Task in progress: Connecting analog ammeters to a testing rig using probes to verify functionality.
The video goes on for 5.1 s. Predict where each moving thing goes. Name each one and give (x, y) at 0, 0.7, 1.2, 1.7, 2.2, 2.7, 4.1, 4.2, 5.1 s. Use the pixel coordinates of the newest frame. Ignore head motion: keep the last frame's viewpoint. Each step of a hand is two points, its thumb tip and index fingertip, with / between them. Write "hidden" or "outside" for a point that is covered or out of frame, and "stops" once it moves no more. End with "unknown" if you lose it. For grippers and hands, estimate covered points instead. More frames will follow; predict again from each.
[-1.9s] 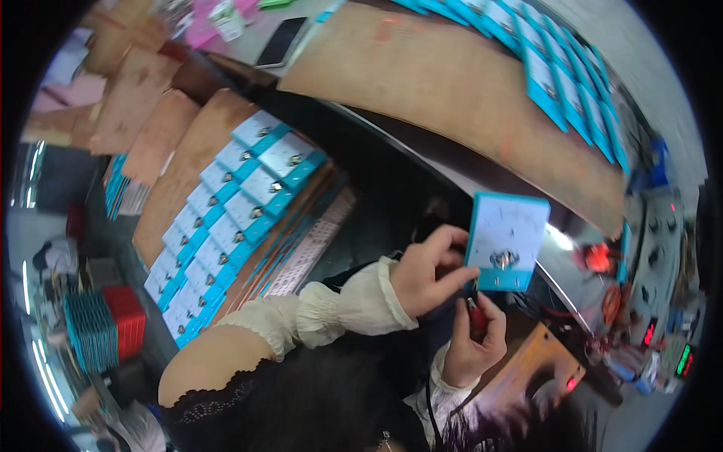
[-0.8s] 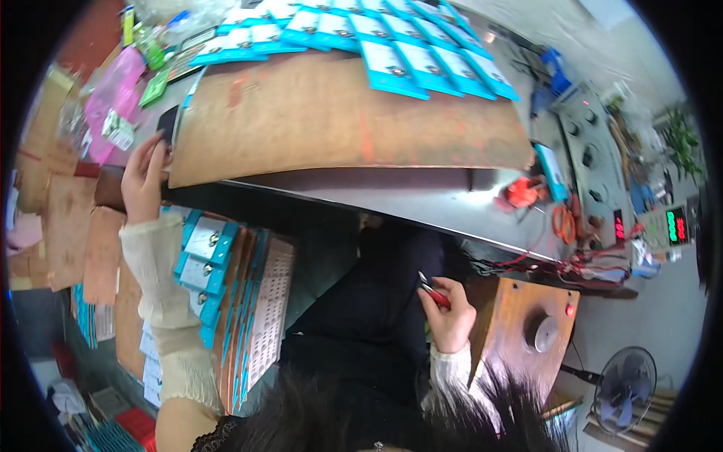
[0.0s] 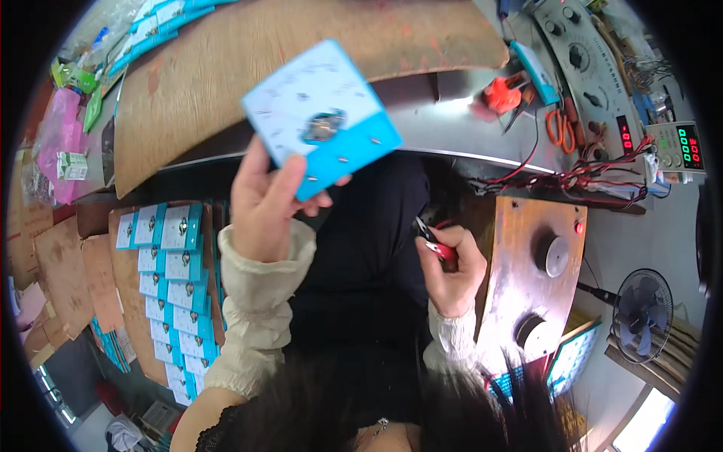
blue and white analog ammeter: (321, 119) (365, 169) (380, 166) (497, 239) (545, 335) hidden (409, 186) (396, 183) (504, 206)
red alligator clip probe: (437, 246) (411, 245) (406, 229) hidden hidden hidden (412, 251) (403, 246) hidden
black alligator clip probe: hidden (366, 232) (375, 233) (410, 243) (435, 251) (429, 263) (379, 240) (368, 241) (420, 236)
left hand: (299, 151)/(300, 125) (350, 200)/(338, 156) (359, 200)/(346, 154) (425, 269)/(433, 214) (425, 258)/(445, 228) (420, 275)/(441, 245) (384, 223)/(385, 192) (368, 216)/(372, 188) (402, 235)/(413, 192)
right hand: (421, 246)/(433, 239) (396, 251)/(415, 241) (397, 232)/(416, 227) (432, 264)/(510, 244) (527, 320)/(546, 348) unknown

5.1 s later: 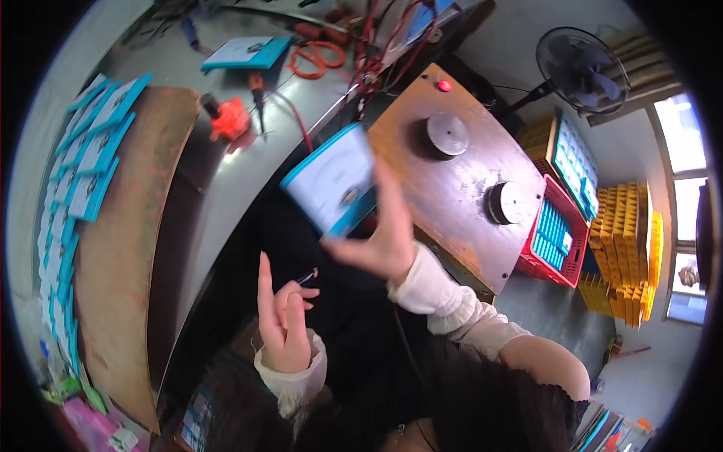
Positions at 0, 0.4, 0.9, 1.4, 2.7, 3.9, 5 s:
blue and white analog ammeter: (333, 183) (463, 115) (316, 210) (234, 286) (244, 277) (247, 271) (228, 292)
red alligator clip probe: hidden hidden hidden (287, 302) (304, 294) (355, 259) (292, 313)
black alligator clip probe: (305, 278) (306, 279) (288, 302) (271, 324) (284, 316) (290, 313) (271, 325)
left hand: (290, 294)/(268, 256) (293, 290)/(279, 260) (314, 289)/(280, 262) (244, 322)/(229, 307) (255, 316)/(239, 303) (258, 310)/(241, 296) (241, 327)/(226, 313)
right hand: (333, 239)/(377, 158) (440, 134)/(486, 120) (320, 265)/(341, 183) (297, 314)/(290, 301) (311, 305)/(303, 285) (349, 268)/(351, 252) (294, 321)/(282, 309)

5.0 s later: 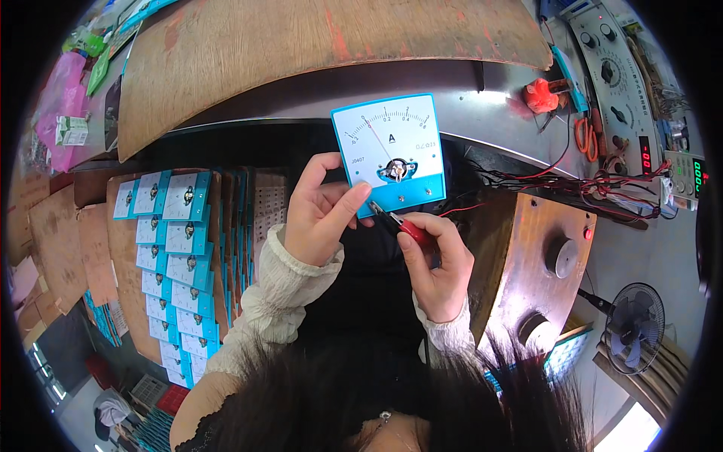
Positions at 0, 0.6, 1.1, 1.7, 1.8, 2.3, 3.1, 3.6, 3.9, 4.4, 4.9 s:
blue and white analog ammeter: (390, 154) (139, 188) (130, 228) (124, 235) stops
blue and white analog ammeter: hidden outside outside outside outside (367, 93) (385, 142) (407, 145) (418, 151) (424, 161) (539, 268)
red alligator clip probe: (413, 232) (431, 226) (455, 206) (449, 220) (442, 230) (484, 243) (430, 227) (424, 211) (437, 225) (434, 228) hidden
black alligator clip probe: (385, 218) (145, 233) (200, 127) outside outside (379, 44) (377, 212) (396, 213) (402, 220) (398, 224) (442, 238)
left hand: (363, 189)/(353, 162) (149, 218)/(141, 221) (137, 243)/(133, 245) outside outside (330, 130)/(324, 97) (363, 175)/(359, 135) (385, 179)/(377, 138) (388, 184)/(381, 144) (389, 193)/(383, 150) (432, 239)/(448, 198)
right hand: (403, 237)/(413, 221) (414, 225)/(423, 217) (443, 200)/(449, 195) (435, 220)/(449, 211) (429, 226)/(441, 217) (470, 236)/(483, 235) (408, 232)/(437, 217) (416, 216)/(435, 215) (426, 226)/(446, 224) (421, 244)/(459, 218) (500, 273)/(549, 289)

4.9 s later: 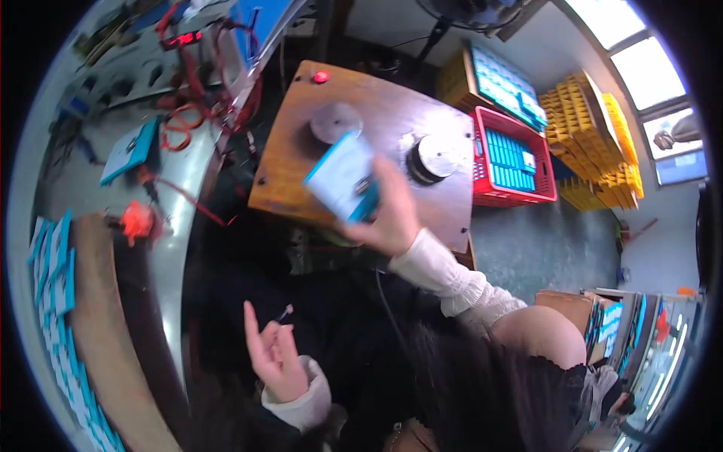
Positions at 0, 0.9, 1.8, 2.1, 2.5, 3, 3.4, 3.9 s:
blue and white analog ammeter: (345, 179) (458, 144) (447, 139) (460, 137) (227, 319) (210, 367) (208, 358) (207, 354)
red alligator clip probe: hidden hidden hidden hidden hidden (264, 349) (265, 338) (267, 333)
black alligator clip probe: (284, 315) (266, 308) (268, 314) (284, 309) (273, 337) (261, 371) (262, 362) (260, 361)
left hand: (279, 331)/(248, 305) (258, 317)/(248, 296) (262, 320)/(249, 300) (290, 317)/(271, 296) (266, 337)/(236, 325) (238, 380)/(215, 364) (237, 373)/(218, 358) (233, 370)/(214, 353)
right hand: (348, 224)/(378, 159) (432, 161)/(481, 144) (424, 157)/(469, 138) (437, 154)/(473, 132) (268, 334)/(233, 269) (271, 354)/(263, 345) (272, 343)/(261, 331) (275, 339)/(262, 327)

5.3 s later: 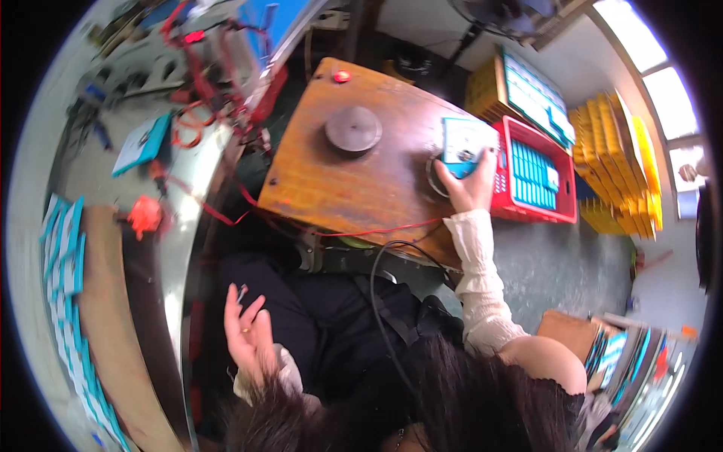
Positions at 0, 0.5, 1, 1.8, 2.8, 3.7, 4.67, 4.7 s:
blue and white analog ammeter: (469, 148) (241, 293) (212, 337) (217, 334) (213, 344) (196, 325) outside outside
red alligator clip probe: hidden hidden (252, 342) (258, 341) (254, 349) (273, 280) stops
black alligator clip probe: (241, 295) (242, 331) (245, 365) (249, 366) (247, 373) hidden hidden hidden
left hand: (261, 313)/(232, 287) (263, 329)/(233, 314) (223, 372)/(208, 354) (224, 370)/(209, 350) (226, 380)/(211, 360) (212, 363)/(196, 347) outside outside
right hand: (441, 165)/(489, 148) (269, 331)/(241, 259) (259, 348)/(249, 337) (267, 347)/(253, 335) (260, 352)/(247, 343) (277, 288)/(272, 282) (269, 291)/(260, 280) (273, 289)/(264, 279)

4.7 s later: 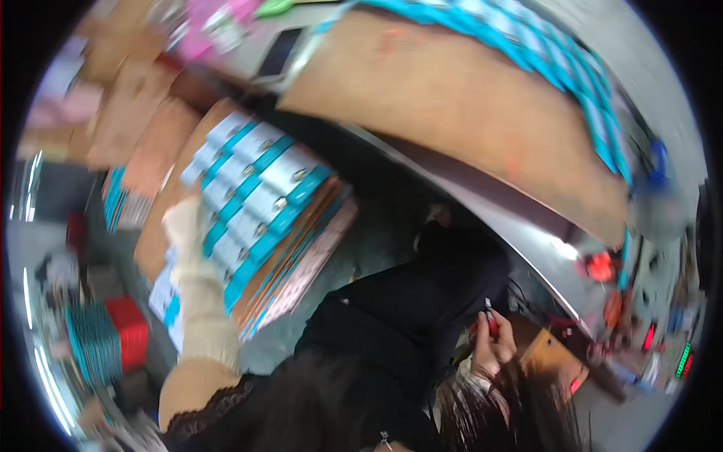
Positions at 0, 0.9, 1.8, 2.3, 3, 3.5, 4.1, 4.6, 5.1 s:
blue and white analog ammeter: (602, 138) (567, 151) (507, 245) (523, 267) (536, 356) (499, 450) stops
red alligator clip probe: (491, 321) (478, 357) (489, 323) (487, 309) hidden hidden hidden hidden hidden
black alligator clip probe: hidden hidden (463, 287) (474, 304) (481, 320) (485, 329) (479, 337) (475, 342) (490, 329)
left hand: (191, 207)/(195, 186) (541, 143)/(534, 128) (472, 254)/(472, 213) (485, 276)/(485, 233) (478, 354)/(507, 325) (481, 331)/(504, 312) (474, 342)/(500, 316) (468, 347)/(495, 326) (469, 348)/(498, 327)
right hand: (482, 317)/(491, 310) (472, 348)/(481, 349) (471, 318)/(495, 315) (481, 309)/(490, 315) (475, 349)/(529, 361) (494, 430)/outside (496, 429)/outside (494, 429)/outside (494, 433)/outside

